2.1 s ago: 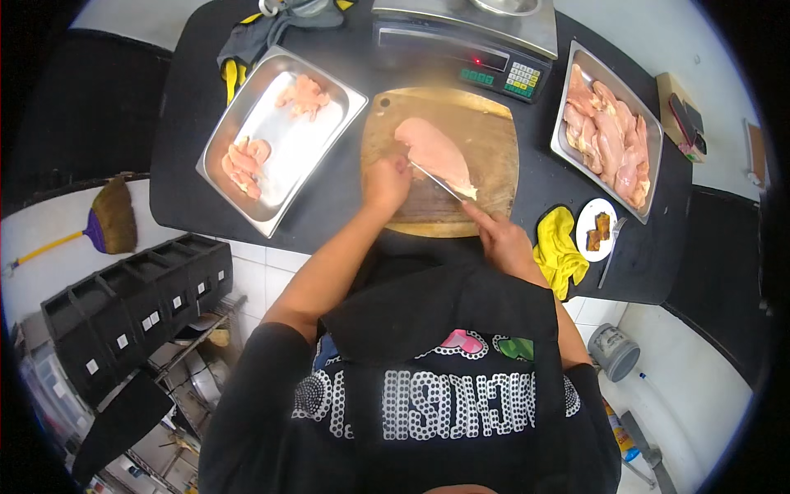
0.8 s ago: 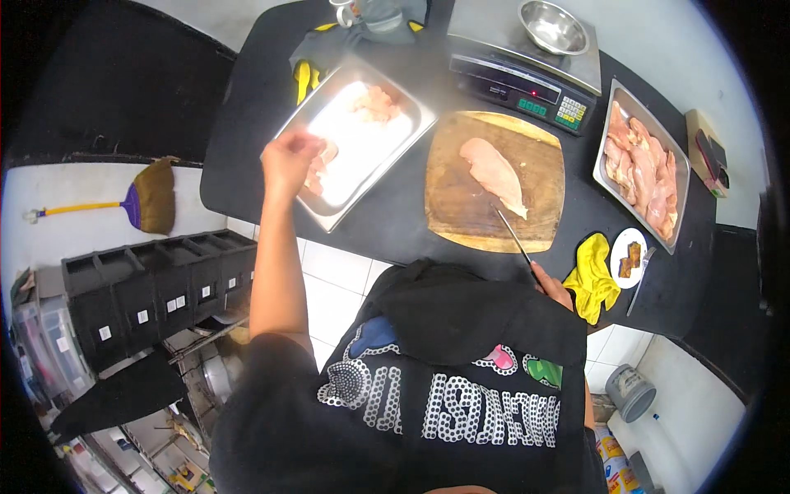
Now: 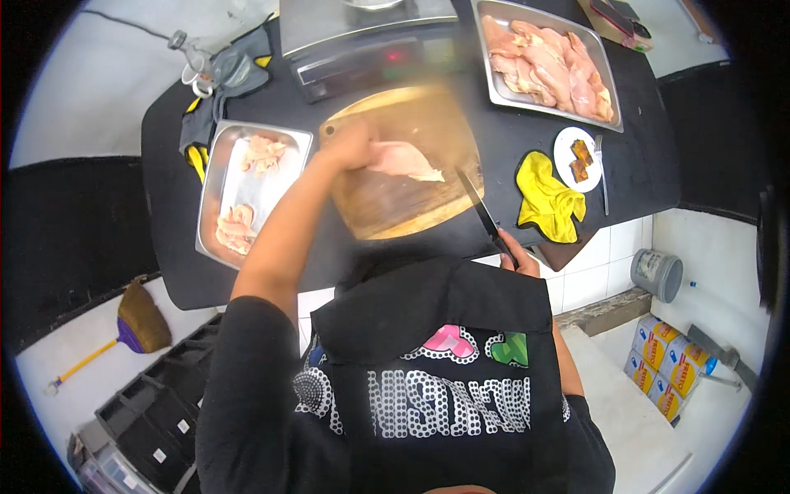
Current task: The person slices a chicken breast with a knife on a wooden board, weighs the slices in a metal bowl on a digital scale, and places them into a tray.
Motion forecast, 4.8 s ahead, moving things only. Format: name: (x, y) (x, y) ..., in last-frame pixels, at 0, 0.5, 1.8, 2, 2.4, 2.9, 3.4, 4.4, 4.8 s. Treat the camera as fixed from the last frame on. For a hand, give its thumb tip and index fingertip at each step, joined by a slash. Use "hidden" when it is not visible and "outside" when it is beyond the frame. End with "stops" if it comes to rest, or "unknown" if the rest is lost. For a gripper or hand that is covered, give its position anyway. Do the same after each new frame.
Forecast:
kitchen knife with black handle: (480, 209) (486, 197) (426, 180) (426, 181) (424, 176) (420, 168) (463, 178) (461, 202) (470, 208)
small pale piece of chicken fat: hidden hidden (403, 125) (403, 125) (403, 125) (403, 125) (403, 125) (257, 149) hidden
left hand: (377, 161)/(371, 147) (385, 173)/(379, 177) (400, 150)/(395, 123) (401, 151)/(393, 125) (402, 152)/(393, 127) (399, 151)/(388, 125) (402, 132)/(392, 116) (293, 148)/(284, 142) (402, 189)/(387, 183)
right hand: (504, 256)/(503, 230) (502, 245)/(503, 218) (436, 221)/(438, 189) (437, 220)/(438, 187) (436, 217)/(434, 186) (434, 206)/(430, 178) (476, 219)/(477, 189) (486, 244)/(483, 221) (487, 248)/(485, 231)

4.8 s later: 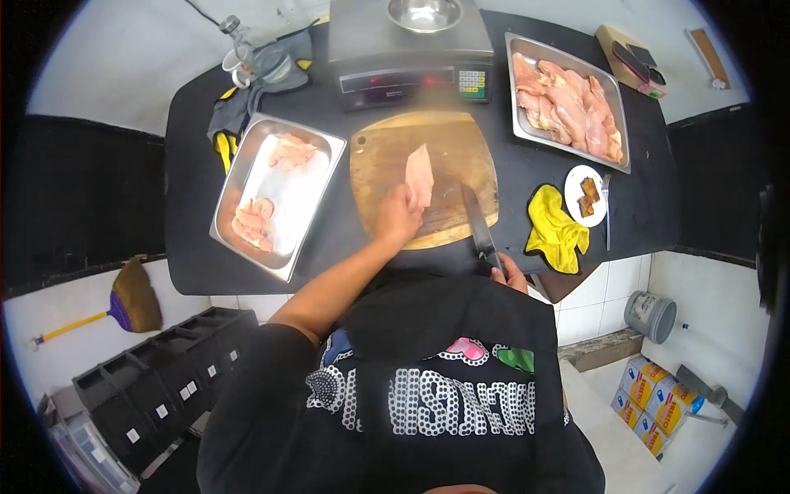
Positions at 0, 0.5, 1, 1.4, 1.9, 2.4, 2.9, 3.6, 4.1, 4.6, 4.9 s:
kitchen knife with black handle: (480, 231) (505, 225) (494, 234) (486, 238) (478, 238) (479, 237) (484, 229) (434, 198) stops
raw chicken breast: (420, 180) (439, 163) (402, 182) (405, 183) (422, 194) (410, 180) stops
left hand: (419, 206)/(407, 199) (413, 139)/(421, 128) (424, 232)/(428, 200) (386, 151)/(380, 137) (415, 178)/(416, 173) (423, 228)/(425, 201) (390, 179)/(396, 160) (409, 191)/(403, 180) unknown
right hand: (493, 270)/(492, 255) (508, 262)/(511, 246) (500, 270)/(503, 253) (492, 273)/(495, 255) (482, 273)/(488, 258) (485, 271)/(488, 253) (495, 264)/(495, 247) (457, 233)/(444, 206) stops

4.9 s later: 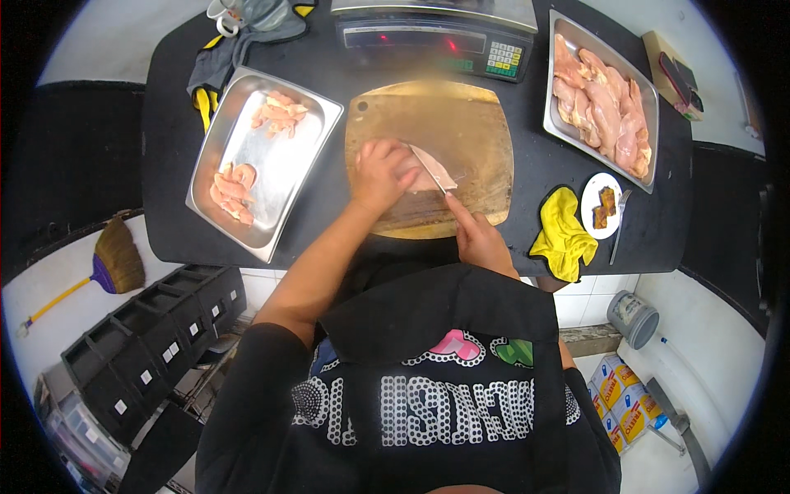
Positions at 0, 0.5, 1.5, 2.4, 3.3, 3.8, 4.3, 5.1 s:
kitchen knife with black handle: (438, 184) (440, 185) (444, 192) (461, 226) (466, 227) (466, 231) (469, 228) (474, 218)
raw chicken slice: hidden hidden (441, 175) outside outside outside outside (206, 201)
left hand: (414, 171)/(409, 155) (414, 172)/(410, 156) (408, 170)/(406, 151) outside outside outside outside (244, 155)/(243, 147)

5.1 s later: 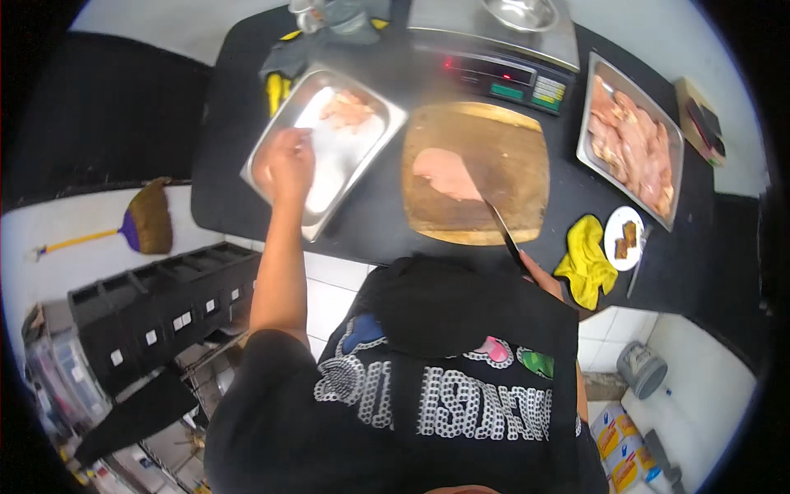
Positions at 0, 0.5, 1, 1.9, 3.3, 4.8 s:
kitchen knife with black handle: (506, 235) (474, 196) (473, 195) (468, 187) (486, 225) (504, 215)
raw chicken slice: (264, 173) (288, 174) (288, 174) (288, 174) hidden hidden
raw chicken slice: hidden hidden hidden (461, 172) (451, 138) (517, 5)
left hand: (309, 139)/(309, 132) (444, 172)/(444, 164) (446, 175)/(446, 163) (443, 174)/(444, 162) (452, 131)/(445, 116) outside
right hand: (524, 283)/(522, 259) (489, 235)/(481, 207) (487, 235)/(481, 207) (479, 217)/(472, 193) (501, 270)/(497, 241) (513, 258)/(515, 232)

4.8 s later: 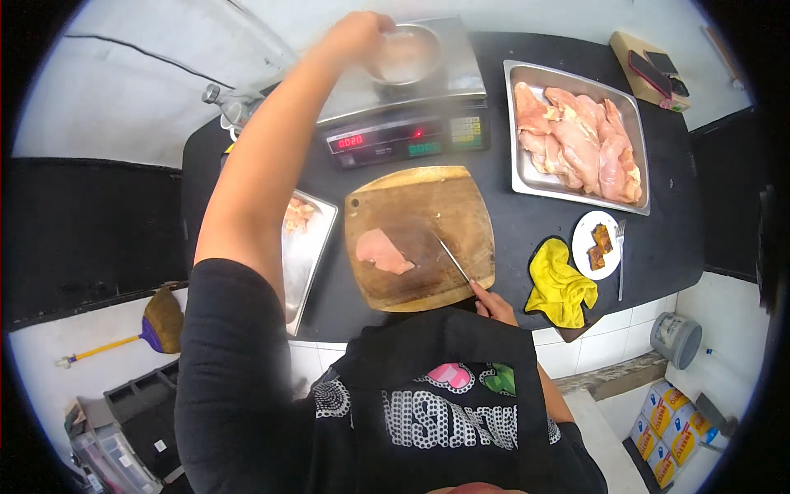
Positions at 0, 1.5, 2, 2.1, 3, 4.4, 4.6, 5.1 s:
kitchen knife with black handle: (459, 268) (438, 278) (467, 282) (472, 276) (419, 260) (416, 255) (410, 247) (452, 282)
raw chicken breast: (381, 251) (381, 251) (392, 267) (398, 271) (393, 254) stops
raw chicken slice: (402, 54) (270, 278) (270, 278) (270, 278) (270, 278) hidden hidden hidden
left hand: (381, 39)/(388, 29) (357, 250)/(360, 240) (399, 258)/(388, 253) (410, 264)/(401, 258) (395, 245)/(384, 228) (396, 246)/(386, 226) (395, 244)/(385, 225) (396, 240)/(391, 220)
right hand: (479, 306)/(473, 283) (468, 314)/(455, 292) (487, 321)/(482, 298) (491, 317)/(487, 293) (444, 290)/(429, 268) (439, 280)/(424, 260) (434, 273)/(420, 252) (482, 323)/(469, 302)

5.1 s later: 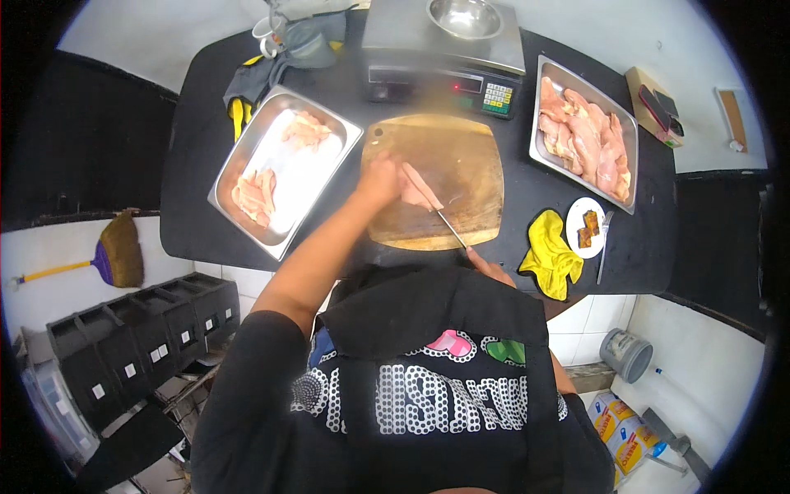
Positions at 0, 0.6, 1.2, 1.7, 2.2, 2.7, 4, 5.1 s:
kitchen knife with black handle: (453, 231) (452, 237) (451, 237) (448, 237) (465, 229) (471, 221) (456, 213) (438, 211)
raw chicken slice: (422, 185) (423, 190) (421, 168) (456, 38) (455, 26) stops
left hand: (403, 181)/(402, 162) (404, 178)/(409, 171) (407, 167)/(414, 157) (452, 36)/(449, 32) (428, 5)/(429, 1) (432, 25)/(431, 13) (325, 178)/(326, 170) (387, 161)/(383, 157)
right hand: (476, 277)/(467, 252) (473, 278)/(466, 252) (472, 279)/(465, 253) (471, 283)/(465, 254) (484, 273)/(481, 247) (488, 263)/(485, 238) (474, 253)/(470, 223) (450, 245)/(447, 218)

